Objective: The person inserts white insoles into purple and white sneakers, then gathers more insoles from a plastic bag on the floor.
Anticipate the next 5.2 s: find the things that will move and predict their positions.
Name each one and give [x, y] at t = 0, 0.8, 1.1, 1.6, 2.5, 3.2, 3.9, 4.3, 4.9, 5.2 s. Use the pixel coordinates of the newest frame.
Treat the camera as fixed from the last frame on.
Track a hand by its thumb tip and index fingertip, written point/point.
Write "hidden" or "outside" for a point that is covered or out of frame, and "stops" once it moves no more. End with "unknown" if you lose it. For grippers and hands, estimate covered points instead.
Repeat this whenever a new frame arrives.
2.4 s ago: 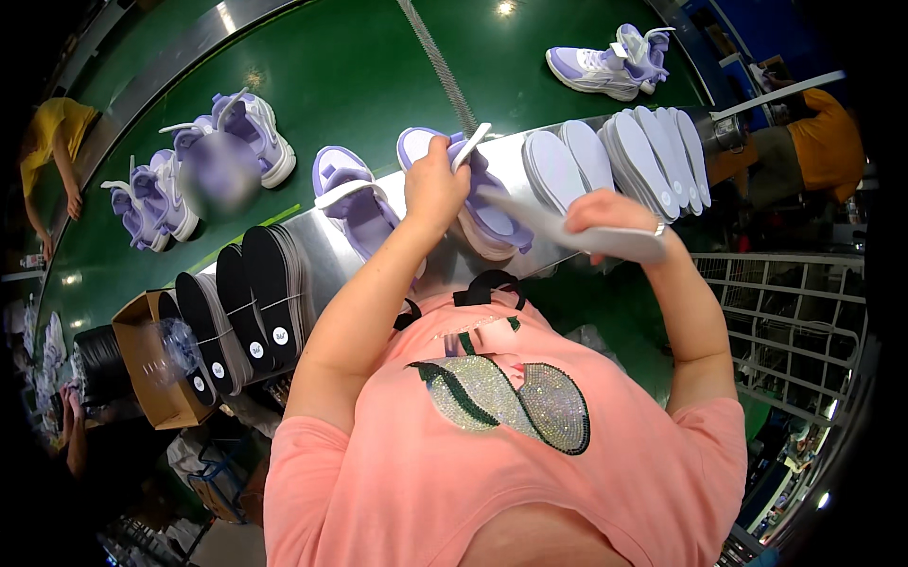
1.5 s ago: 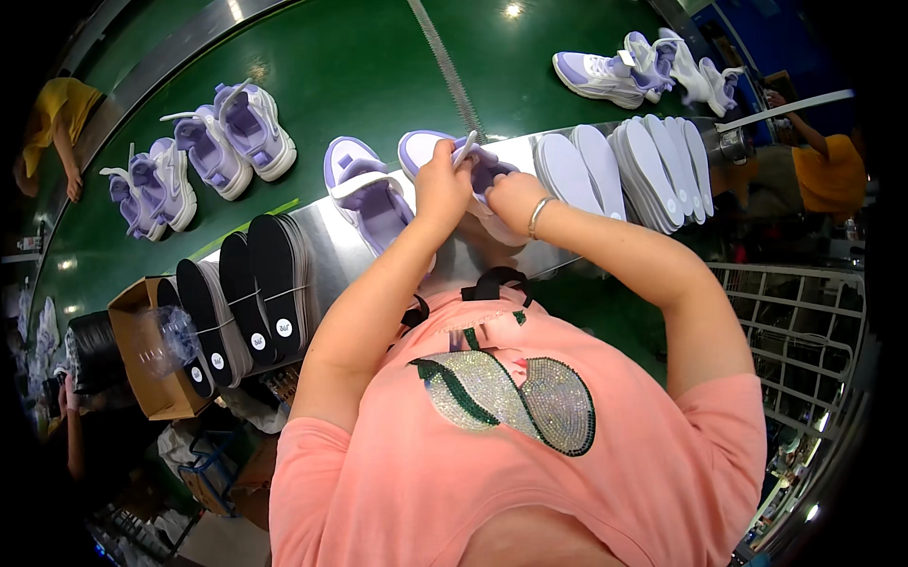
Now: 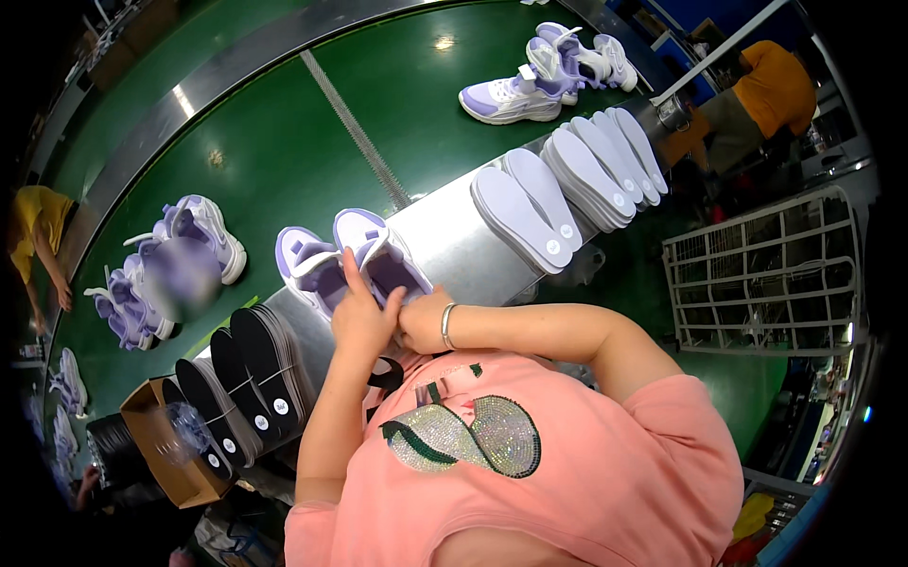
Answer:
purple and white sneaker: [312, 269] [176, 216] stops
purple and white sneaker: [380, 258] [219, 203] stops
left hand: [391, 291]/[344, 250] [383, 412]/[375, 414] [458, 462]/[458, 463] [557, 477]/[565, 465] outside outside outside outside outside outside
right hand: [412, 343]/[412, 331] [542, 355]/[536, 344] [543, 318]/[535, 311] [512, 360]/[501, 355] outside outside outside outside outside outside

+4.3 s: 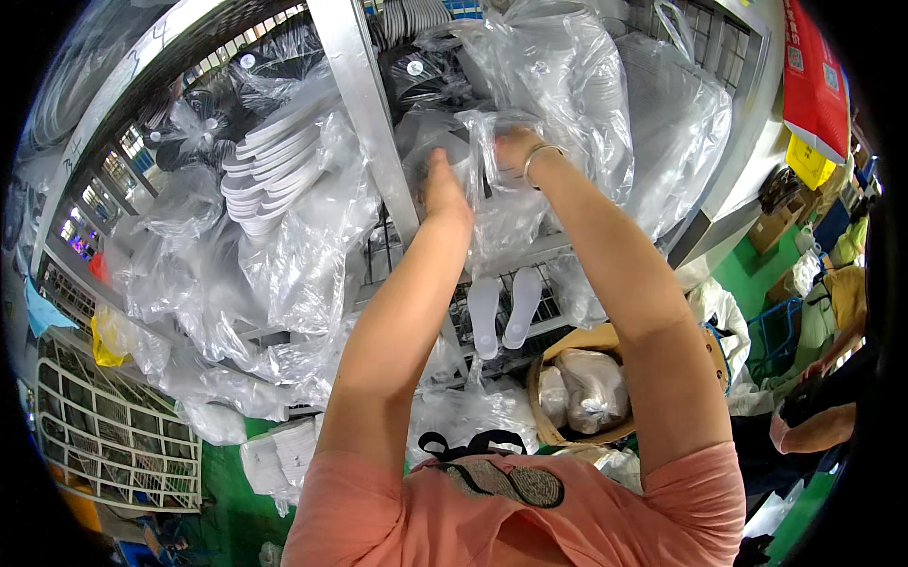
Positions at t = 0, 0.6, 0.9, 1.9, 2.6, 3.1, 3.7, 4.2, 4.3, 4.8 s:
clear plastic bag: [492, 191] [503, 213] [509, 223] [443, 188] [443, 188] hidden hidden hidden hidden hidden
stack of white insoles: [426, 149] [438, 142] [454, 168] [532, 346] [438, 539] outside hidden hidden hidden hidden
stack of white insoles: [499, 149] [507, 157] [526, 178] [636, 398] outside outside outside outside hidden hidden
left hand: [433, 148]/[446, 159] [445, 128]/[442, 128] [451, 152]/[461, 143] [465, 465]/[498, 405] [354, 532]/[400, 535] outside outside unknown
right hand: [493, 154]/[495, 147] [512, 120]/[503, 120] [536, 140]/[521, 138] [637, 478]/[664, 419] outside outside outside outside unknown

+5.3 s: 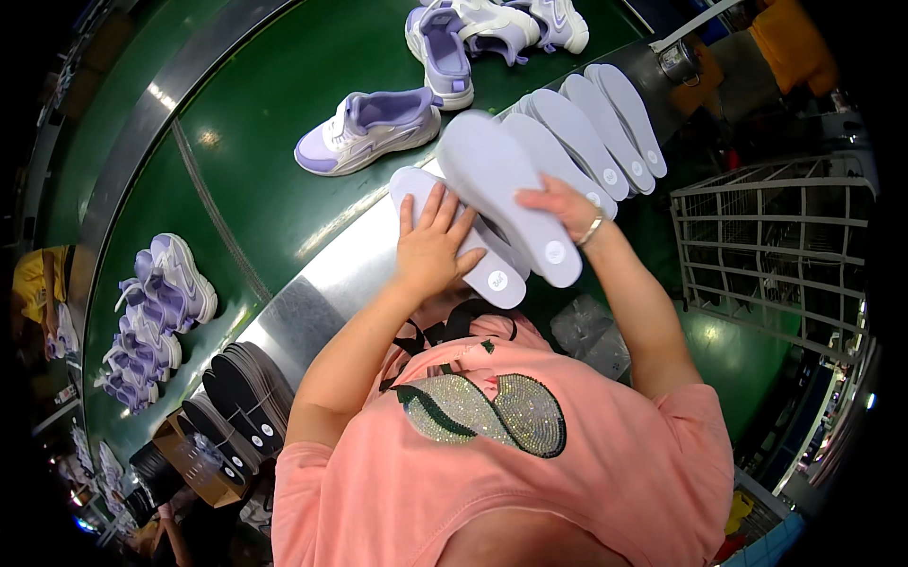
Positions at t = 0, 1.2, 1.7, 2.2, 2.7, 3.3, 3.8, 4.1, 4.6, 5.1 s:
purple and white sneaker: [369, 130] [365, 134] [385, 85] [386, 86] [400, 72] [389, 57] [335, 86] [311, 117] [310, 121] [338, 258]
purple and white sneaker: [441, 54] [441, 54] [441, 54] [441, 54] [441, 54] [438, 42] [396, 72] [389, 75] [368, 98] [389, 212]
purple and white sneaker: [495, 27] [495, 27] [495, 27] [495, 27] [495, 27] [495, 27] [495, 27] [495, 27] [476, 22] [466, 48]
purple and white sneaker: [559, 23] [559, 23] [559, 23] [559, 23] [559, 23] [541, 4] [534, 7] [525, 8] [510, 5] [505, 27]
stack of white insoles: [508, 196] [530, 173] stops
stack of white insoles: [457, 238] [486, 203] stops
stack of white insoles: [626, 122] [626, 106] [629, 98] [639, 105] stops
stack of white insoles: [602, 135] [602, 135] [602, 135] [607, 112] [619, 121] stops
stack of white insoles: [575, 145] [575, 145] [575, 145] [575, 145] [574, 116] [599, 133] stops
left hand: [481, 248]/[471, 207] [376, 129]/[331, 144] [380, 93]/[362, 79] [378, 94]/[359, 81] [537, 80]/[513, 81] [467, 94]/[451, 73] [405, 130]/[387, 118] [399, 135]/[382, 124] [377, 139]/[358, 140] [444, 285]/[424, 264]
right hand: [520, 194]/[505, 180] [639, 132]/[654, 109] [644, 119]/[651, 94] [618, 137]/[619, 108] [569, 148]/[585, 106] [566, 63]/[552, 38] [549, 47]/[538, 41] [578, 34]/[568, 19] [504, 28]/[507, 23] [511, 174]/[513, 155]

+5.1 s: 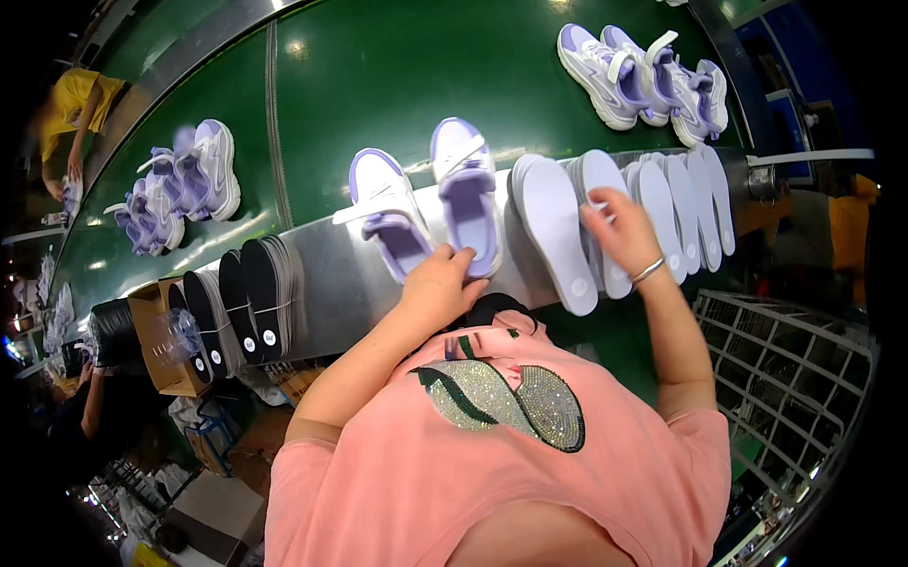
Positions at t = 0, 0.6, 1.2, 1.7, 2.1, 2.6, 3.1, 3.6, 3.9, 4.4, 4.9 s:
purple and white sneaker: [392, 215] [396, 234] [389, 232] [390, 228] [400, 223] [404, 227] [351, 241] [346, 236] stops
purple and white sneaker: [467, 196] [445, 216] [445, 216] [445, 216] [445, 216] [445, 216] [490, 200] [480, 237] [480, 236] [470, 238] [472, 227]
white insole: hidden [496, 257] [408, 266] [413, 230] [422, 236] [432, 242] [361, 268] [355, 262] stops
white insole: hidden hidden hidden hidden hidden hidden hidden [624, 194] [635, 208] [502, 243] [505, 226]
left hand: [481, 286]/[470, 258] [397, 194]/[397, 192] [411, 206]/[400, 201] [411, 227]/[405, 208] [412, 225]/[408, 207] [420, 223]/[415, 203] [337, 216]/[315, 187] [485, 192]/[470, 184] stops
right hand: [587, 213]/[593, 197] [529, 289]/[541, 281] [438, 277]/[455, 265] [436, 252]/[437, 247] [439, 261]/[429, 233] [453, 288]/[462, 272] [515, 260]/[525, 247] [622, 217]/[642, 208] [625, 220]/[637, 222] [508, 268]/[521, 252] [507, 257]/[512, 253]

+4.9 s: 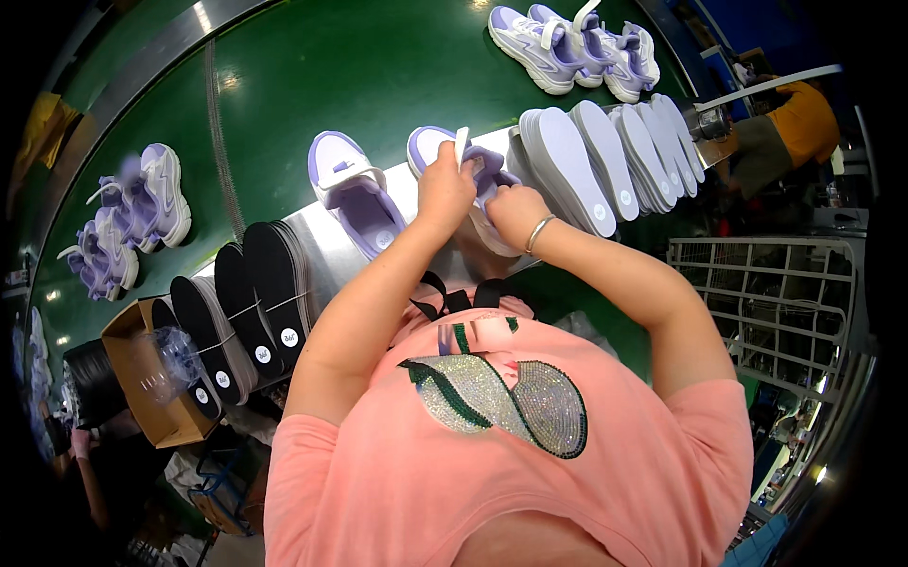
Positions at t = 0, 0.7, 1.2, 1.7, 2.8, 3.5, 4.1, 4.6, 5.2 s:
purple and white sneaker: [355, 193] [355, 193] [355, 193] [373, 158] [383, 167] stops
white insole: [490, 189] [494, 193] [498, 196] [472, 208] [489, 206] [480, 214] [482, 189] [487, 187] [496, 198]
left hand: [469, 160]/[456, 153] [473, 156]/[458, 148] [475, 158]/[455, 145] [444, 208]/[413, 161] [464, 165]/[448, 158] [443, 191]/[431, 176] [465, 176]/[452, 164] [468, 173]/[454, 162] [458, 186]/[440, 172]
right hand: [499, 219]/[502, 214] [501, 213]/[499, 209] [519, 240]/[522, 233] [494, 200]/[491, 200] [510, 183]/[500, 176] [522, 212]/[515, 203] [486, 220]/[490, 218] [488, 218]/[494, 217] [525, 246]/[516, 233]

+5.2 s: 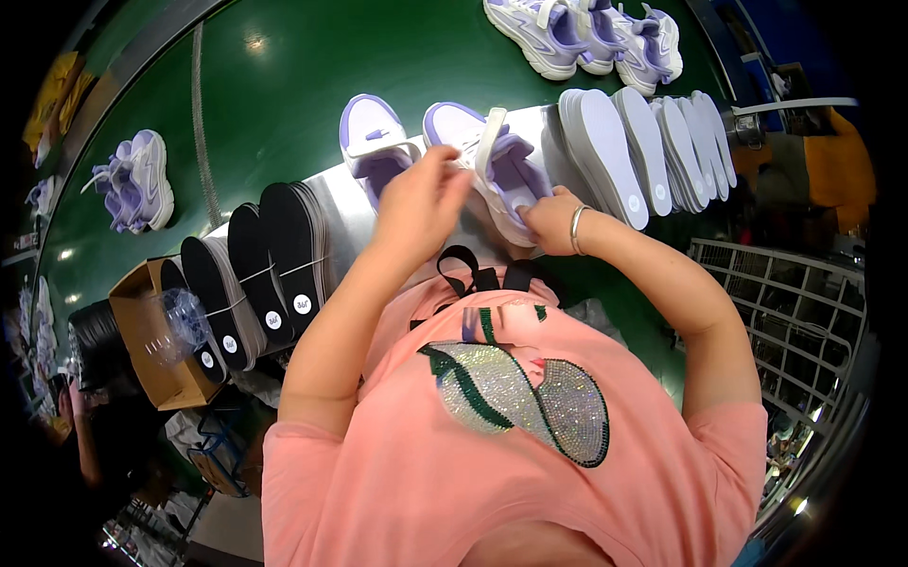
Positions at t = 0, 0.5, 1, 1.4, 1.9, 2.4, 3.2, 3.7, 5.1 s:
purple and white sneaker: [376, 146] [325, 108] [249, 90] stops
purple and white sneaker: [487, 170] [406, 132] [301, 69] stops
purple and white sneaker: [532, 35] [532, 35] [526, 29] [446, 77] [456, 154] [473, 163] [462, 161] [451, 163] [464, 170]
purple and white sneaker: [586, 34] [586, 34] [571, 16] [520, 45] [526, 137] [539, 151] stops
white insole: [516, 186] [416, 152] hidden hidden hidden hidden hidden hidden hidden
white insole: hidden hidden hidden hidden hidden [614, 143] [530, 223] [485, 180] hidden
left hand: [472, 177]/[453, 158] [374, 133]/[340, 93] [381, 125]/[357, 101] [467, 111]/[426, 82] [489, 185]/[478, 158] [493, 149]/[482, 137] [478, 120]/[469, 128] [466, 125]/[460, 124] [470, 122]/[467, 130]
right hand: [542, 243]/[534, 226] [484, 159]/[476, 132] [565, 69]/[568, 55] [507, 115]/[522, 100] [507, 230]/[522, 215] [611, 161]/[629, 144] [582, 273]/[590, 265] [496, 210]/[504, 190] [495, 209]/[491, 203]

